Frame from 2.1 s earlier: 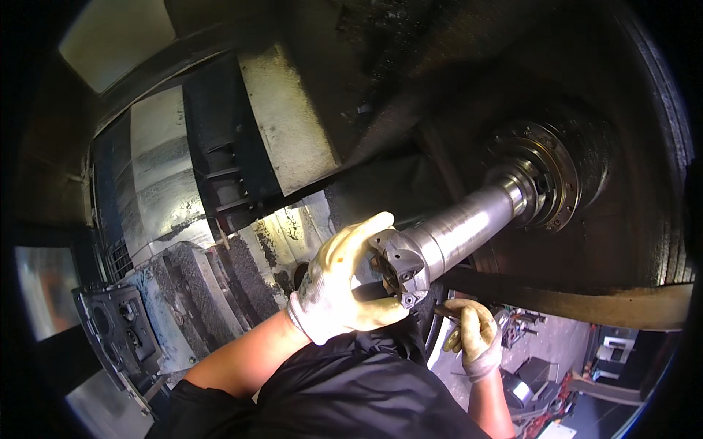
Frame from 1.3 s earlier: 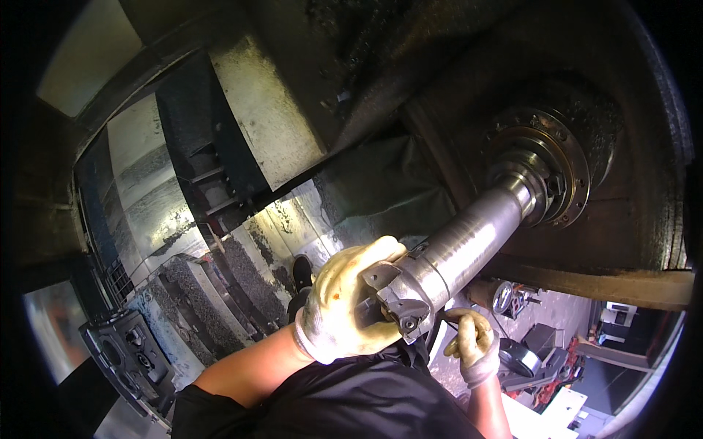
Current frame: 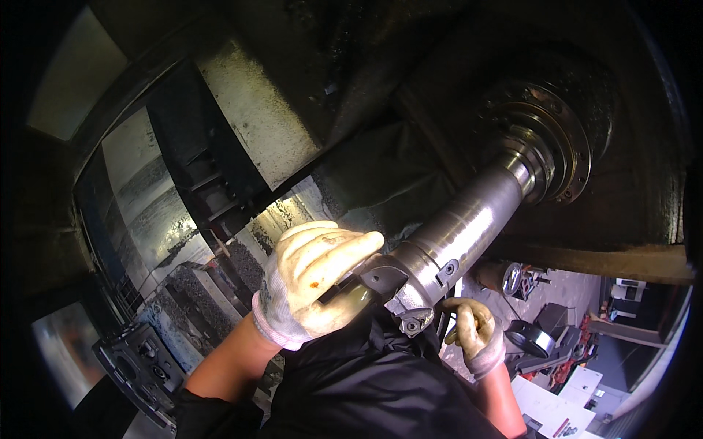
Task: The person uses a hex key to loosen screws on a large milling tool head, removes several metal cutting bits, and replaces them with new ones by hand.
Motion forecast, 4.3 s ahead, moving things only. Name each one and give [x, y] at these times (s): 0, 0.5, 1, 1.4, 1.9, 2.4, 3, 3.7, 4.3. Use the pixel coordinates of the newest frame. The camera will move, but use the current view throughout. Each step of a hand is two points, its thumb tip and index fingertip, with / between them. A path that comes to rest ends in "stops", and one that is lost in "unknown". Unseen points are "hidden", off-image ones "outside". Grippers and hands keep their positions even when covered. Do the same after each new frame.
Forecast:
large steel milling tool: [459, 236] [457, 236] [474, 237] [484, 243] [483, 243] [486, 241] [474, 242] [460, 247] [459, 246]
yellow-handled hex key: [454, 317] [458, 315] hidden hidden hidden [486, 331] [462, 343] [474, 320] [470, 316]
left hand: [350, 293]/[372, 234] [379, 315]/[370, 257] [405, 311]/[393, 232] [403, 311]/[407, 234] [395, 297]/[400, 222] [387, 290]/[401, 239] [380, 272]/[397, 249] [371, 257]/[370, 246] [399, 374]/[378, 238]
right hand: [462, 309]/[446, 309] [467, 306]/[451, 305] [480, 305]/[464, 309] [482, 299]/[471, 316] [477, 303]/[469, 317] [509, 306]/[483, 308] [486, 325]/[447, 321] [457, 318]/[427, 317] [450, 314]/[431, 307]

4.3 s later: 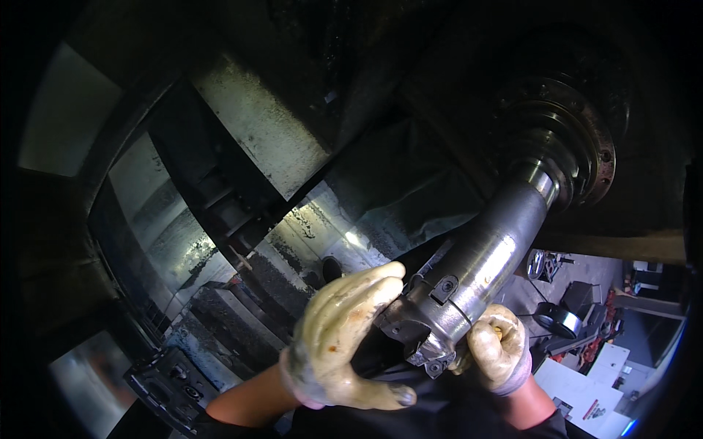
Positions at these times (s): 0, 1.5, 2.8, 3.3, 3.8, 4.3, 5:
yellow-handled hex key: [493, 333] hidden [501, 332] [503, 371] [490, 371] [475, 364] [474, 368]
left hand: [422, 401]/[396, 276] [433, 334]/[443, 310] [444, 352]/[395, 266] [442, 338]/[438, 275] [412, 340]/[414, 306] [432, 343]/[443, 342] [438, 352]/[448, 354]
right hand: [473, 333]/[455, 325] [499, 326]/[469, 324] [514, 316]/[491, 309] [516, 359]/[493, 353] [501, 363]/[478, 343] [494, 347]/[472, 341] [486, 352]/[472, 345]

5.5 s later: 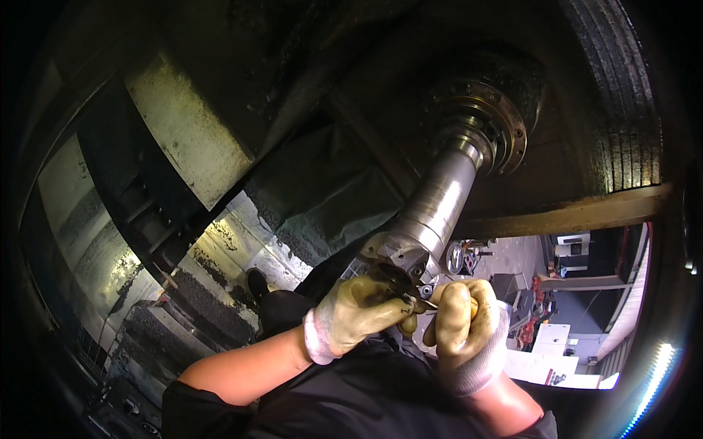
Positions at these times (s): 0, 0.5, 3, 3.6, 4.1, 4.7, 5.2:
yellow-handled hex key: [442, 308] hidden [412, 322] [418, 312] [433, 308] [442, 306] [443, 304]
left hand: [406, 306]/[412, 308] [385, 315]/[397, 301] [397, 312]/[395, 280] [405, 313]/[396, 281] [416, 316]/[427, 285] [407, 294]/[422, 280] [400, 289]/[417, 276]
right hand: [441, 290]/[439, 299] [407, 307]/[425, 304] [438, 328]/[434, 312] [440, 322]/[439, 304] [447, 324]/[451, 305] [452, 321]/[476, 285] [451, 318]/[472, 285]

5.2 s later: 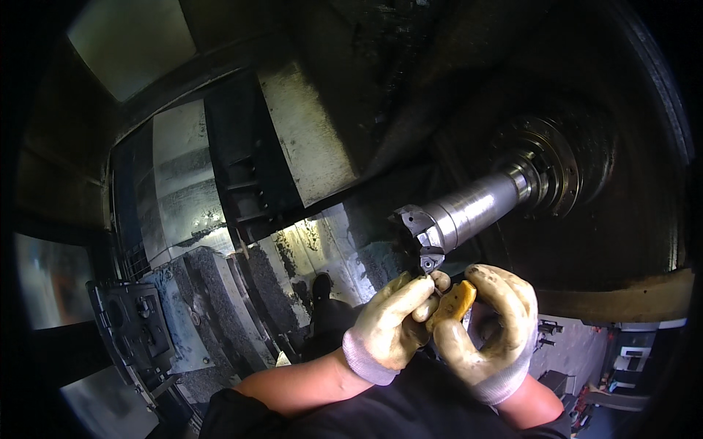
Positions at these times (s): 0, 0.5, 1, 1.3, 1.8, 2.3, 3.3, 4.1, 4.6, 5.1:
left hand: [422, 284]/[442, 278] [425, 282]/[443, 276] [426, 316]/[438, 281] [423, 291]/[440, 281] [431, 298]/[442, 278] [436, 315]/[439, 280] [429, 303]/[434, 276] [427, 292]/[435, 275] [416, 282]/[435, 275] [426, 305]/[432, 274]
right hand: [453, 317]/[476, 279] [450, 320]/[469, 283] [448, 320]/[460, 292] [461, 322]/[486, 286] [445, 321]/[479, 274] [449, 328]/[491, 283] [451, 318]/[462, 292] [445, 319]/[458, 283] [447, 323]/[469, 282] [445, 329]/[476, 280]

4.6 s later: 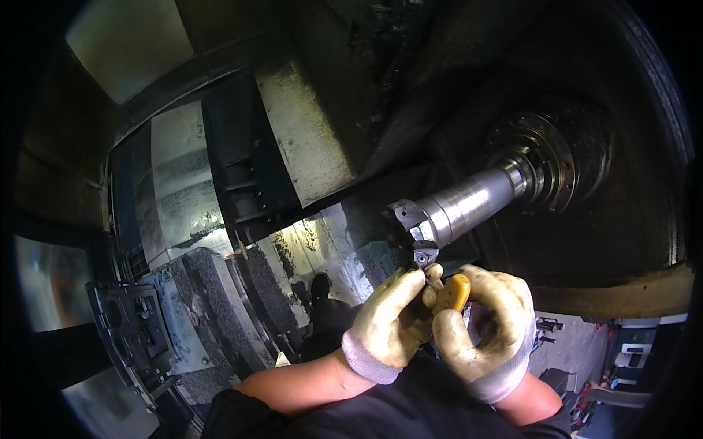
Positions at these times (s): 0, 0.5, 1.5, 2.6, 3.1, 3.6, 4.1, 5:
yellow-handled hex key: [453, 294] [448, 304] [443, 300] [452, 294] [449, 292] [434, 289] [454, 295] [435, 318]
left hand: [413, 277]/[432, 271] [423, 301]/[429, 270] [417, 288]/[435, 273] [399, 276]/[431, 274] [394, 252]/[420, 262] [394, 253]/[421, 263] [394, 260]/[421, 262] [394, 271]/[418, 260]
right hand: [444, 318]/[465, 276] [442, 324]/[472, 274] [450, 315]/[465, 279] [455, 322]/[448, 294] [460, 312]/[460, 274] [445, 313]/[439, 282] [457, 326]/[443, 286] [429, 318]/[427, 288]

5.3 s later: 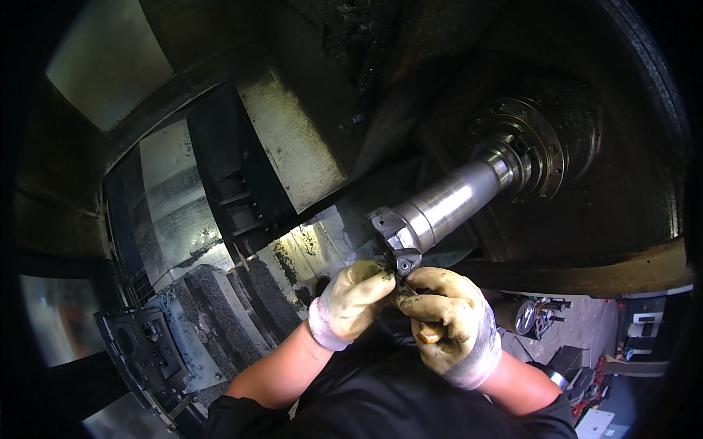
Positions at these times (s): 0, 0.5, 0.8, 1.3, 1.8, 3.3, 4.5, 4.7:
yellow-handled hex key: [427, 329] [471, 363] [483, 372] [492, 369] hidden [477, 349] [507, 338] [490, 323]
small metal cutting bit: [398, 284] [425, 320] [443, 322] [452, 316] [459, 317] [457, 336] [451, 336] [435, 330]
left hand: [384, 282]/[403, 264] [416, 324]/[425, 314] [434, 333]/[447, 316] [443, 323]/[450, 318] [447, 326]/[468, 306] [444, 338]/[467, 325] [441, 342]/[462, 332] [426, 341]/[444, 335]
right hand: [416, 322]/[408, 302] [442, 354]/[442, 346] [457, 361]/[458, 340] [470, 351]/[467, 328] [472, 349]/[471, 331] [483, 370]/[481, 362] [486, 350]/[494, 310] [475, 339]/[471, 311]

